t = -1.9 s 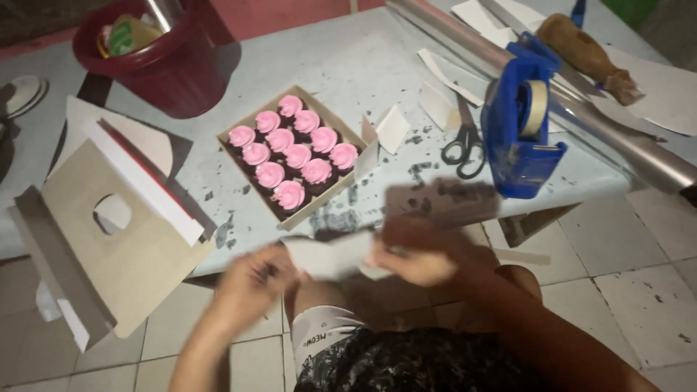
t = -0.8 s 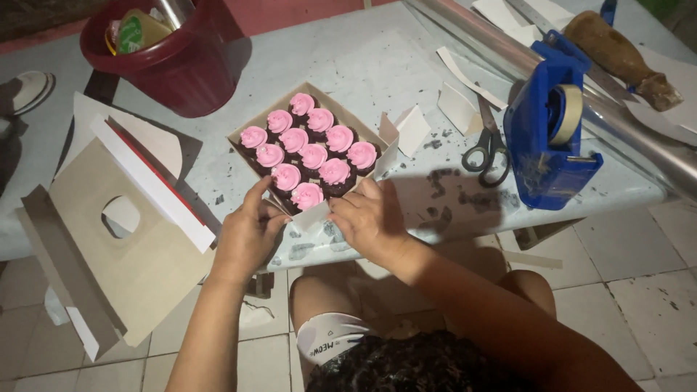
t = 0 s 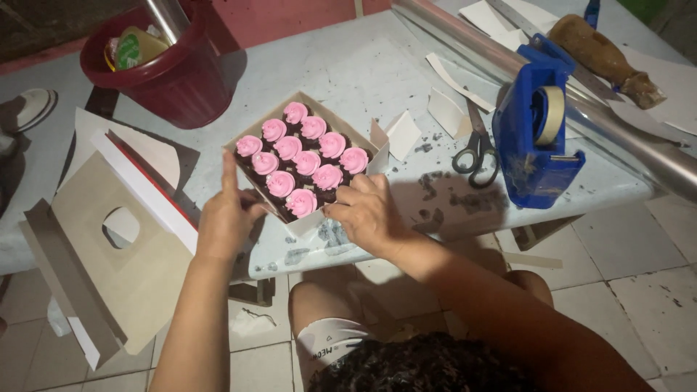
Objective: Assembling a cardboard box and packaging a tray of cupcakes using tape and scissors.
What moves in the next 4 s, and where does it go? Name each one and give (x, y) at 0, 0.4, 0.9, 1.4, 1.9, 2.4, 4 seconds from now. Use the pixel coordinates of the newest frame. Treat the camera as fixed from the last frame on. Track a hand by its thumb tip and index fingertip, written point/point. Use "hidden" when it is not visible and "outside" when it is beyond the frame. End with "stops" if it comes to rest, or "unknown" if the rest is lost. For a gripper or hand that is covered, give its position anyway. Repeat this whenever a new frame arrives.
folded white card piece: (304, 224) (301, 223) (283, 219) (273, 217) stops
blue tape dispenser: (537, 133) (537, 133) (537, 133) (537, 133) (545, 123) (539, 117) (558, 120)
left hand: (269, 209)/(225, 154) (245, 228)/(238, 212) (307, 224)/(257, 198) (333, 241)/(309, 239) (453, 128)/(414, 110) (564, 185)/(545, 114) (599, 202)/(603, 209)
right hand: (332, 208)/(334, 218) (380, 192)/(371, 195) (374, 185)/(376, 144) (533, 164)/(555, 168) (546, 169)/(609, 138) (570, 109)/(579, 121) outside

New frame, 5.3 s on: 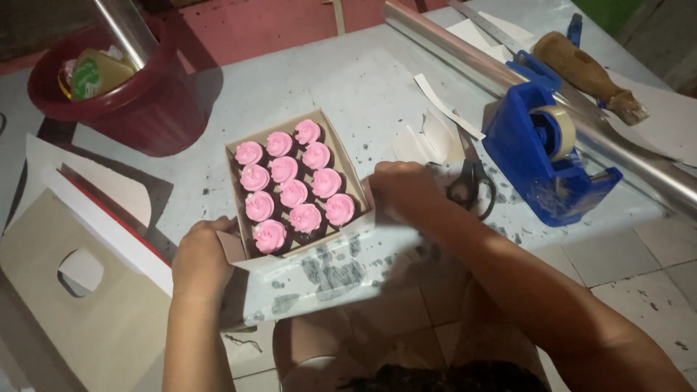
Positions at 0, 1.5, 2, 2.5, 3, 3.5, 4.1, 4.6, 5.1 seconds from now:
folded white card piece: (245, 257) (254, 108) stops
folded white card piece: (414, 144) (414, 144) (414, 144) (432, 235) (485, 247) (524, 264) (543, 264) (551, 257) (553, 256)
blue tape dispenser: (548, 152) (548, 152) (548, 152) (548, 152) (544, 148) (532, 148) stops
left hand: (229, 242)/(232, 228) (221, 304)/(241, 287) (231, 222)/(218, 207) (428, 215)/(426, 222) (490, 254)/(477, 238) (533, 264)/(526, 241) (553, 264)/(544, 238) (563, 262)/(552, 236) (615, 311)/(580, 268)
right hand: (374, 186)/(379, 190) (362, 235)/(373, 237) (422, 175)/(426, 160) (480, 245)/(476, 238) (540, 203)/(596, 178) (568, 147)/(569, 166) (626, 340)/(663, 381) (612, 335)/(629, 373) (585, 337)/(579, 339)

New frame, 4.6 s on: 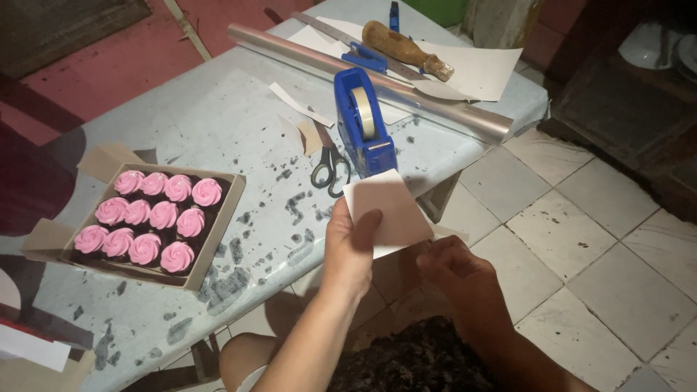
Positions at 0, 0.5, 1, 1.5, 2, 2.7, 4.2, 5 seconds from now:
folded white card piece: (388, 212) (386, 211) (389, 206) (385, 225) (371, 243) (222, 326) (168, 277) (126, 289)
folded white card piece: (306, 136) (306, 136) (306, 136) (306, 136) (306, 136) (306, 136) (306, 136) (293, 124)
left hand: (375, 214)/(372, 195) (410, 239)/(389, 215) (430, 227)/(389, 197) (405, 249)/(396, 236) (379, 281)/(377, 257) (202, 357)/(205, 341) (133, 285)/(90, 268) (155, 296)/(73, 296)
right hand: (421, 259)/(436, 284) (416, 268)/(414, 271) (410, 140)/(399, 180) (384, 167)/(407, 190) (432, 186)/(418, 198) (272, 306)/(265, 301) (188, 252)/(200, 253) (280, 150)/(288, 131)

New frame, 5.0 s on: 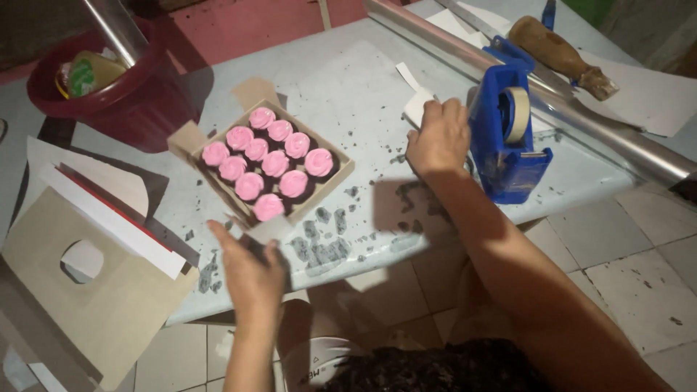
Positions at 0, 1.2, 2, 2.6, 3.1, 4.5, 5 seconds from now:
folded white card piece: (420, 109) (480, 243) (502, 235) (513, 231) (509, 223) (521, 290) (383, 340)
left hand: (271, 244)/(208, 223) (513, 233)/(505, 224) (528, 222)/(522, 212) (558, 228)/(546, 215) (593, 255)/(528, 226) (566, 339)/(553, 309) outside/(409, 347)
right hand: (413, 132)/(428, 115) (559, 137)/(559, 139) (625, 310)/(663, 334) (581, 307)/(585, 319) (590, 246)/(554, 250) (558, 234)/(543, 259) (418, 194)/(410, 206)

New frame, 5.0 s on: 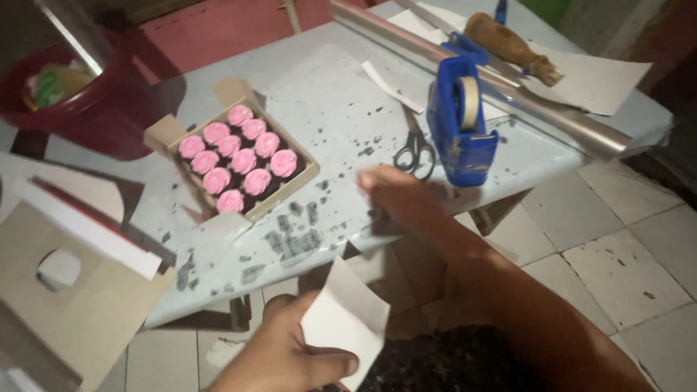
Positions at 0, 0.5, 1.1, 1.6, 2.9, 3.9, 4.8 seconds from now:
cardboard tray of pink cupcakes: (240, 159) (218, 174) (213, 175) (213, 175) (213, 175) (203, 161) (236, 153)
folded white card piece: (218, 224) (218, 224) (218, 224) (218, 224) (218, 224) (134, 216) (211, 215)
folded white card piece: (345, 321) (252, 323) (267, 280) (261, 216) (260, 212) (245, 199) (298, 164)
left hand: (350, 361)/(357, 318) (254, 368)/(262, 300) (256, 319)/(255, 304) (252, 236)/(239, 243) (246, 231)/(233, 233) (205, 225)/(172, 221) (236, 232)/(176, 216)
right hand: (366, 179)/(362, 192) (284, 203)/(275, 204) (314, 270)/(323, 271) (282, 203)/(281, 199) (278, 161)/(277, 157) (258, 210)/(261, 159) (292, 193)/(303, 136)

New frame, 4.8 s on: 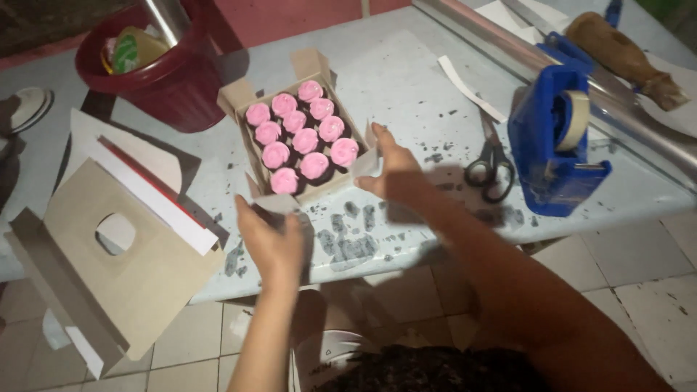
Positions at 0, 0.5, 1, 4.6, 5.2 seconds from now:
cardboard tray of pink cupcakes: (302, 138) (353, 169) (362, 163) stops
folded white card piece: (270, 200) (325, 241) (323, 231) stops
folded white card piece: (365, 159) (430, 191) (440, 196) stops
long strip of clear tape: hidden hidden (469, 235) hidden (384, 235)
left hand: (290, 220)/(235, 196) (352, 246)/(316, 234) (371, 263)/(320, 249) (634, 216)/(646, 215) (286, 250)/(280, 245)
right hand: (353, 189)/(373, 129) (391, 220)/(431, 161) (558, 181)/(616, 176) outside (484, 190)/(497, 195)

